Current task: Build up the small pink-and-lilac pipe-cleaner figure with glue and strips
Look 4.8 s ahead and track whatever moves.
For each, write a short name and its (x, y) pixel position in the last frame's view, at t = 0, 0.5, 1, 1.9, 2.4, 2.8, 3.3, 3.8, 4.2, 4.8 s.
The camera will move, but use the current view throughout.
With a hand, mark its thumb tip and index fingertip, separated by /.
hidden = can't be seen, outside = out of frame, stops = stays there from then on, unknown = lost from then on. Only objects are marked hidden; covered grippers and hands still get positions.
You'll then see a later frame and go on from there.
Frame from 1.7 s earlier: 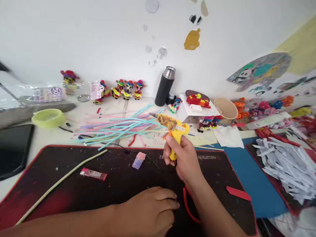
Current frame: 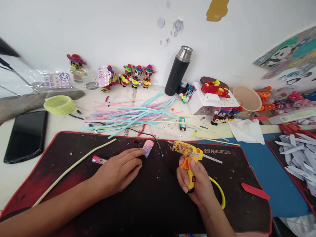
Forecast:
yellow hot glue gun: (190, 155) (189, 153) (182, 155) (176, 160) stops
right hand: (189, 157)/(179, 164) (188, 155)/(177, 161) (177, 157)/(171, 168) (167, 164)/(171, 180) (167, 162)/(172, 183) (167, 162)/(170, 181) (167, 162)/(172, 183) (167, 162)/(170, 180) (167, 162)/(168, 177) (166, 162)/(166, 176)

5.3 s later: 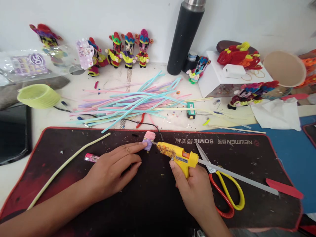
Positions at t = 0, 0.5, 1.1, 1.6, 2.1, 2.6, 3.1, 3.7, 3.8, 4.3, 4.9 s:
yellow hot glue gun: (181, 157) (181, 158) (179, 159) (200, 156) (204, 140) stops
pink-and-lilac pipe-cleaner figure: (149, 140) (148, 141) (148, 141) (148, 141) (148, 142) (150, 145) (150, 145) (150, 145) (150, 145) (150, 145) (150, 149)
left hand: (137, 161)/(142, 163) (138, 161)/(141, 163) (138, 162)/(141, 163) (138, 163)/(140, 165) (136, 164)/(139, 167) (135, 162)/(136, 165) (147, 173)/(143, 177) (149, 176)/(145, 180) (149, 176)/(146, 180) (147, 156)/(151, 131) (150, 156)/(156, 139)
right hand: (172, 160)/(172, 174) (172, 161)/(175, 179) (172, 162)/(177, 182) (192, 158)/(184, 167) (197, 140)/(195, 153) (211, 156)/(207, 162) (156, 171)/(155, 173) (151, 177)/(150, 180) (151, 177)/(150, 181) (158, 173)/(160, 177) (159, 165)/(162, 168)

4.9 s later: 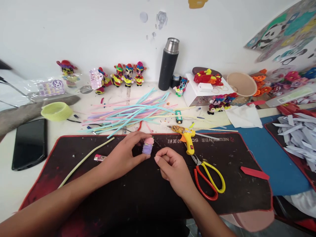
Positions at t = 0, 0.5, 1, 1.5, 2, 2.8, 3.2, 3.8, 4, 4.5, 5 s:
pink-and-lilac pipe-cleaner figure: (148, 146) (148, 151) (148, 151) (149, 152) (148, 152) (149, 153) (149, 153) (148, 151) (147, 150) (149, 153) (149, 156)
left hand: (147, 152)/(152, 138) (149, 158)/(151, 142) (150, 158)/(152, 143) (150, 158)/(153, 144) (151, 158)/(152, 144) (151, 159)/(153, 145) (150, 159)/(152, 145) (151, 159)/(150, 143) (150, 159)/(149, 142) (152, 162)/(150, 144) (152, 165)/(152, 146)
right hand: (155, 155)/(157, 160) (152, 153)/(155, 157) (153, 153)/(155, 158) (153, 153)/(156, 158) (153, 153)/(157, 159) (153, 153)/(158, 160) (153, 153)/(158, 160) (157, 152)/(160, 159) (157, 152)/(160, 159) (157, 151)/(161, 159) (158, 146)/(158, 155)

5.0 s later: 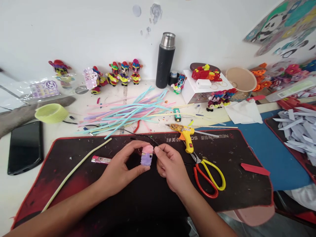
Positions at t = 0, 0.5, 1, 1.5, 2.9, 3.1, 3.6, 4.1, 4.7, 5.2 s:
pink-and-lilac pipe-cleaner figure: (147, 156) (140, 153) (131, 147) (135, 159) (137, 157) (138, 158) (144, 157) stops
left hand: (150, 165)/(149, 146) (143, 161)/(141, 144) (134, 155)/(132, 137) (139, 169)/(137, 147) (137, 163)/(141, 149) (139, 163)/(142, 150) (145, 162)/(147, 149) (147, 169)/(149, 170) (147, 163)/(142, 174) (136, 162)/(135, 169)
right hand: (155, 145)/(157, 154) (172, 141)/(172, 149) (207, 135)/(208, 153) (142, 161)/(141, 149) (154, 153)/(153, 151) (154, 153)/(153, 153) (156, 159)/(155, 161) (151, 166)/(152, 170) (156, 162)/(151, 164) (188, 139)/(192, 141)

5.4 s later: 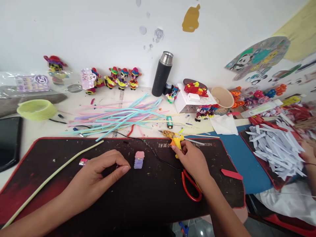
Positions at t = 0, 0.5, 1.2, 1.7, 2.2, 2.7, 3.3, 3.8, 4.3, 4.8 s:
yellow hot glue gun: (176, 141) (192, 140) (190, 143) (172, 158) (167, 170) (174, 165) (174, 165) (173, 166) (167, 169) (164, 170)
left hand: (128, 166)/(127, 172) (129, 168)/(131, 172) (131, 170)/(135, 172) (133, 171)/(137, 173) (134, 171)/(138, 172) (134, 168)/(136, 169) (133, 167)/(136, 168) (134, 167)/(136, 168) (135, 168)/(139, 169) (135, 169)/(139, 169)
right hand: (174, 145)/(179, 149) (192, 143)/(189, 149) (180, 152)/(180, 151) (163, 163)/(160, 166) (158, 175)/(161, 187) (166, 169)/(165, 183) (166, 169)/(168, 186) (165, 169)/(168, 186) (158, 174)/(161, 188) (156, 175)/(160, 188)

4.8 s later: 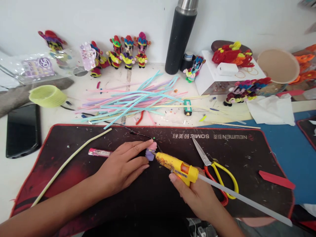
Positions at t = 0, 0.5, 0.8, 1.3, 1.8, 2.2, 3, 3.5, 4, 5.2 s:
right hand: (169, 174)/(173, 188) (168, 174)/(176, 190) (169, 173)/(169, 184) (169, 172)/(173, 185) (168, 174)/(169, 186) (167, 174)/(170, 188) (168, 173)/(168, 186) (168, 173)/(165, 180) (168, 173)/(168, 183) (168, 174)/(165, 182)

